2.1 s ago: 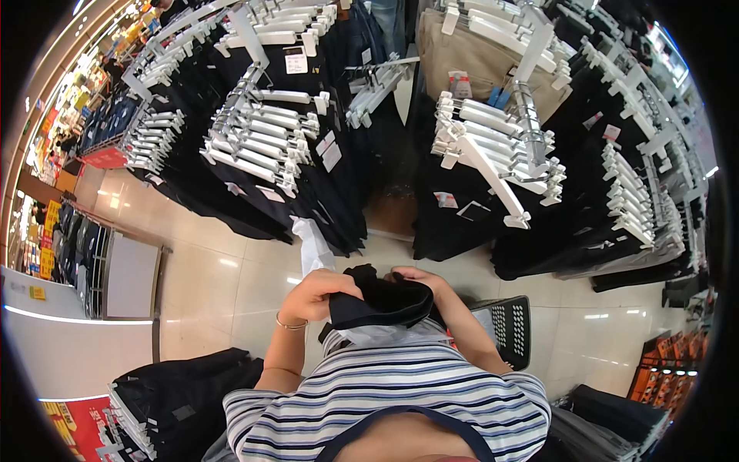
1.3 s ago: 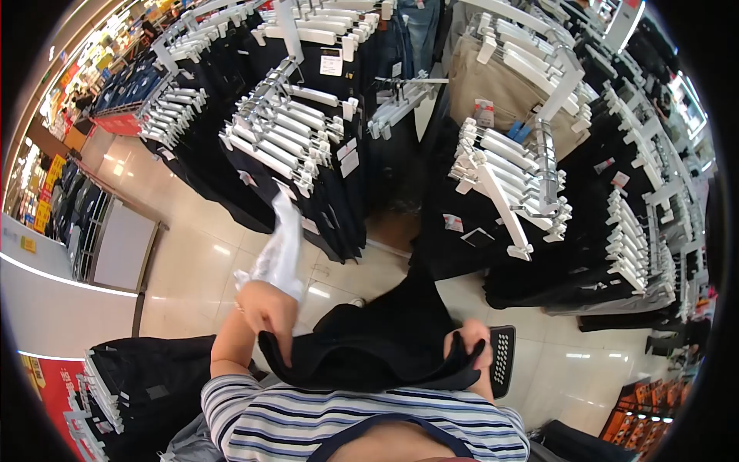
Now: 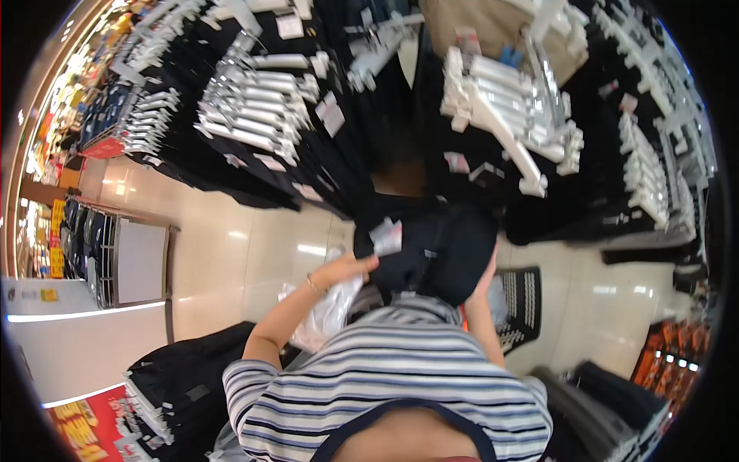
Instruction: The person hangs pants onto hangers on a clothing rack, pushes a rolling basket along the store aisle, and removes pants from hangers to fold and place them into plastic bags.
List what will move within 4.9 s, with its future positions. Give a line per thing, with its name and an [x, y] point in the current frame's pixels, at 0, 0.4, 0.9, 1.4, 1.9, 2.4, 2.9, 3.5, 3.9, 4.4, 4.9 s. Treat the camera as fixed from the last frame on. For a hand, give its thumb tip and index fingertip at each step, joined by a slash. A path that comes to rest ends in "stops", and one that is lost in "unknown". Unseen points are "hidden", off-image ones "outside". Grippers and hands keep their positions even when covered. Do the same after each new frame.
black pants: [427, 248] [404, 253] [403, 282] [411, 285] [411, 280] [402, 303] [399, 299] [390, 280] [385, 268] [425, 244] [408, 235]
translucent plastic bag: [323, 310] [325, 307] [304, 333] [310, 326] [312, 310] [329, 252] [351, 261] [318, 312] [321, 294] [332, 284] [339, 297]
left hand: [376, 258]/[379, 262] [367, 247]/[369, 236] [350, 293]/[342, 267] [355, 312]/[361, 293] [356, 292]/[359, 284] [309, 331]/[313, 317] [383, 289]/[393, 284] [361, 288]/[369, 285] [350, 270]/[353, 271] [390, 249]/[393, 238] [380, 220]/[400, 217]
right hand: [493, 244]/[472, 230] [457, 257]/[453, 248] [459, 310]/[460, 289] [460, 322]/[460, 306] [450, 306]/[450, 288] [467, 317]/[456, 303] [465, 279]/[450, 281] [429, 306]/[414, 275] [419, 289]/[412, 264] [453, 229]/[444, 226] [432, 224]/[432, 207]

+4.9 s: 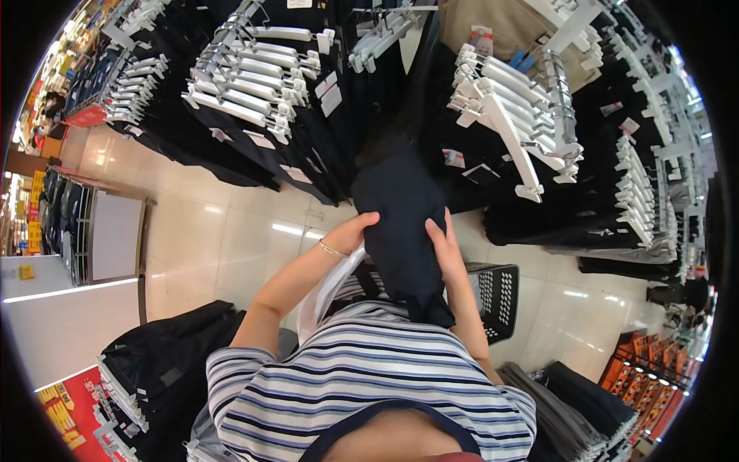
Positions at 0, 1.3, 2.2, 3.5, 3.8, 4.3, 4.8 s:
black pants: [402, 229] [386, 214] [406, 226] [489, 284] [455, 284] [447, 285] [456, 285]
translucent plastic bag: [326, 289] [308, 291] [335, 297] [428, 173] [430, 191] [346, 269] [367, 272]
left hand: [375, 211]/[394, 209] [321, 215]/[352, 194] [397, 213]/[410, 207] [399, 142]/[404, 134] [418, 200]/[428, 192] [391, 249]/[409, 243] [370, 249]/[367, 247]
right hand: [429, 221]/[429, 202] [498, 214]/[483, 198] [445, 236]/[449, 202] [482, 263]/[497, 227] [459, 262]/[475, 226] [446, 271]/[463, 232] [452, 270]/[464, 232]

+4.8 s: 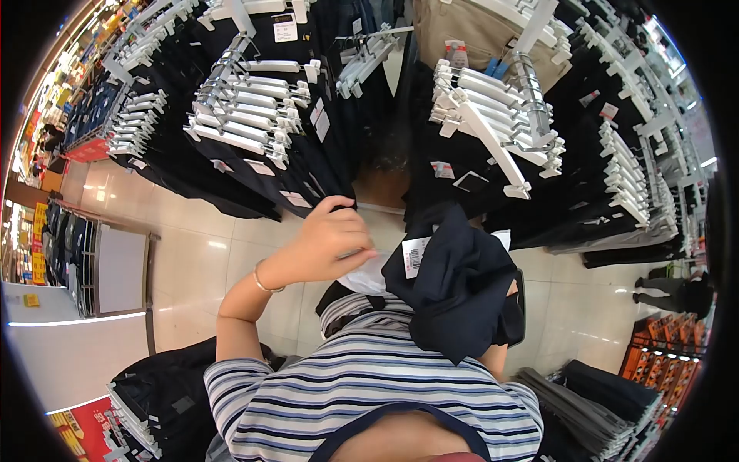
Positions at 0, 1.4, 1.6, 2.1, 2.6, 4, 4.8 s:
black pants: [453, 283] [487, 317] [489, 318] [488, 317] [487, 316] [447, 314] [445, 310]
translucent plastic bag: [367, 277] [387, 275] [386, 277] [382, 276] [381, 276] [401, 231] [425, 251]
left hand: [368, 254]/[364, 253] [401, 315]/[393, 316] [402, 314]/[397, 316] [403, 311]/[398, 316] [401, 321]/[395, 325] [393, 271]/[391, 265] [406, 275]/[407, 259]
right hand: [446, 268]/[455, 233] [453, 286]/[458, 261] [454, 283]/[458, 260] [455, 283]/[454, 263] [456, 276]/[450, 260] [418, 286]/[409, 262] [432, 293]/[426, 274]

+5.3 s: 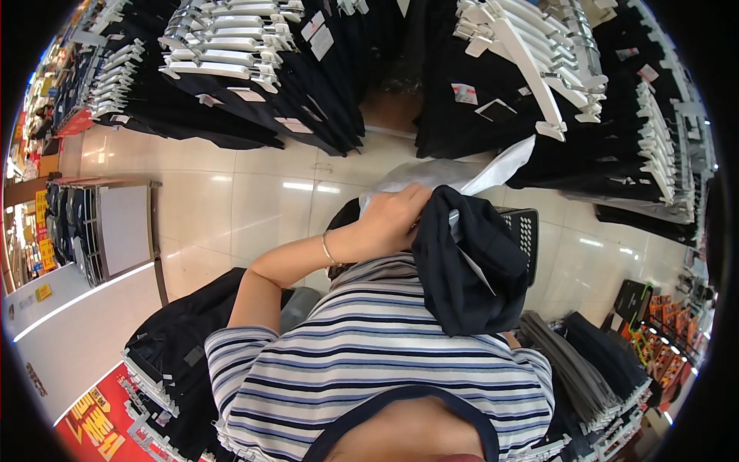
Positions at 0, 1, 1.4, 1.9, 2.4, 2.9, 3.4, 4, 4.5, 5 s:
black pants: [470, 263] [483, 257] [489, 260] [473, 258] [450, 279] [439, 259] [441, 234] [413, 216] [409, 190] [415, 191]
translucent plastic bag: [450, 176] [456, 181] [424, 171] [387, 161] [403, 189] [397, 187] [355, 173] [376, 178] [394, 193] [408, 195]
left hand: [422, 220]/[432, 198] [426, 220]/[431, 200] [377, 150]/[382, 145] [410, 184]/[411, 176] [422, 207]/[423, 200] [399, 187]/[400, 185] [417, 227]/[420, 217] [447, 238]/[453, 226] [435, 253]/[443, 247] [438, 242]/[447, 236]
right hand: [456, 241]/[447, 218] [441, 238]/[430, 220] [451, 248]/[440, 231] [468, 255]/[457, 240] [452, 254]/[441, 244] [431, 238]/[431, 232] [427, 205]/[426, 200] [421, 198]/[419, 189] [414, 201]/[415, 190] [448, 219]/[449, 210]

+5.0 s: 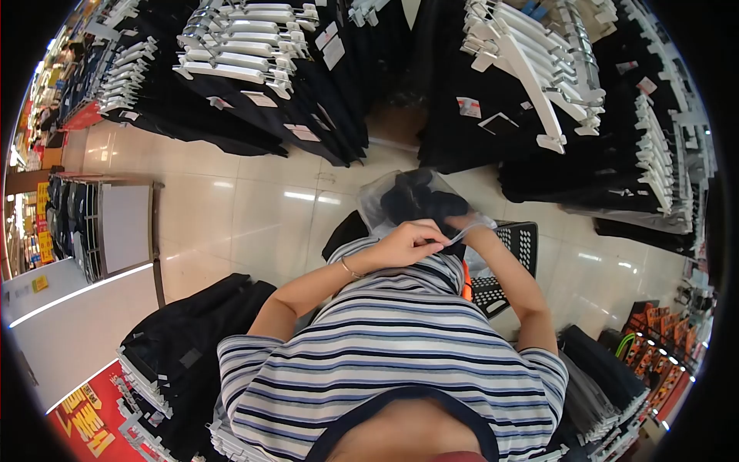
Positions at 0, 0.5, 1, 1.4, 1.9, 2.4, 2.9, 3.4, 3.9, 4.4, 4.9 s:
black pants: [418, 201] [426, 206] [418, 186] [431, 192] [421, 188] [409, 183] [419, 179] hidden hidden hidden [492, 270]
translucent plastic bag: [413, 203] [439, 209] [423, 200] [427, 198] [436, 201] [429, 209] [447, 208] [417, 204] [449, 228] [541, 290] [484, 270]
left hand: [441, 249]/[450, 244] [423, 194]/[427, 191] [408, 218]/[416, 206] [374, 184]/[377, 177] [393, 176]/[391, 175] [418, 203]/[422, 199] [432, 203]/[434, 201] [406, 177]/[411, 175] [454, 186]/[458, 185] [564, 238]/[560, 240] [487, 252]/[483, 249]
right hand: [450, 229]/[451, 220] [450, 240]/[448, 235] [459, 215]/[457, 211] [494, 197]/[496, 195] [522, 215]/[524, 209] [428, 206]/[433, 195] [442, 205]/[449, 199] [459, 218]/[463, 215] [502, 285]/[505, 286] [561, 365]/[564, 363] [489, 296]/[491, 297]

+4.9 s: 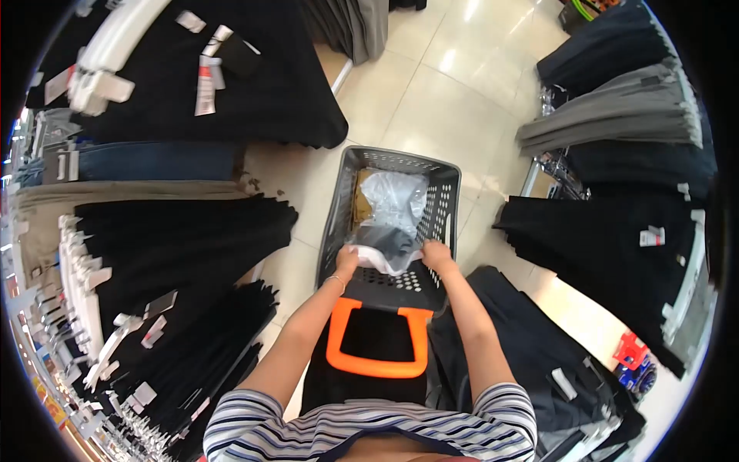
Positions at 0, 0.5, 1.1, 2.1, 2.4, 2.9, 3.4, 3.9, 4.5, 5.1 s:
black pants: [387, 241] [381, 224] [371, 230] hidden hidden hidden hidden hidden hidden hidden
translucent plastic bag: [386, 248] [380, 236] [368, 243] stops
translucent plastic bag with print: [394, 199] [395, 191] [383, 194] [218, 435] [222, 443] [201, 394] [217, 373] [222, 415] [214, 428] [198, 398]
left hand: [357, 248]/[355, 249] [344, 267]/[345, 266] [356, 272]/[353, 272] [209, 437]/[204, 430] [191, 456]/[186, 444] [230, 416]/[230, 411] [233, 430]/[229, 414] [208, 439]/[201, 438] [183, 433]/[190, 427] [142, 395]/[125, 392]
right hand: [422, 253]/[426, 247] [403, 216]/[406, 207] [407, 221]/[399, 228] [226, 455]/[205, 454] [192, 439]/[192, 439] [169, 416]/[179, 416] [229, 335]/[220, 319] [257, 342]/[257, 329] [117, 395]/[100, 397] [118, 394]/[110, 397]

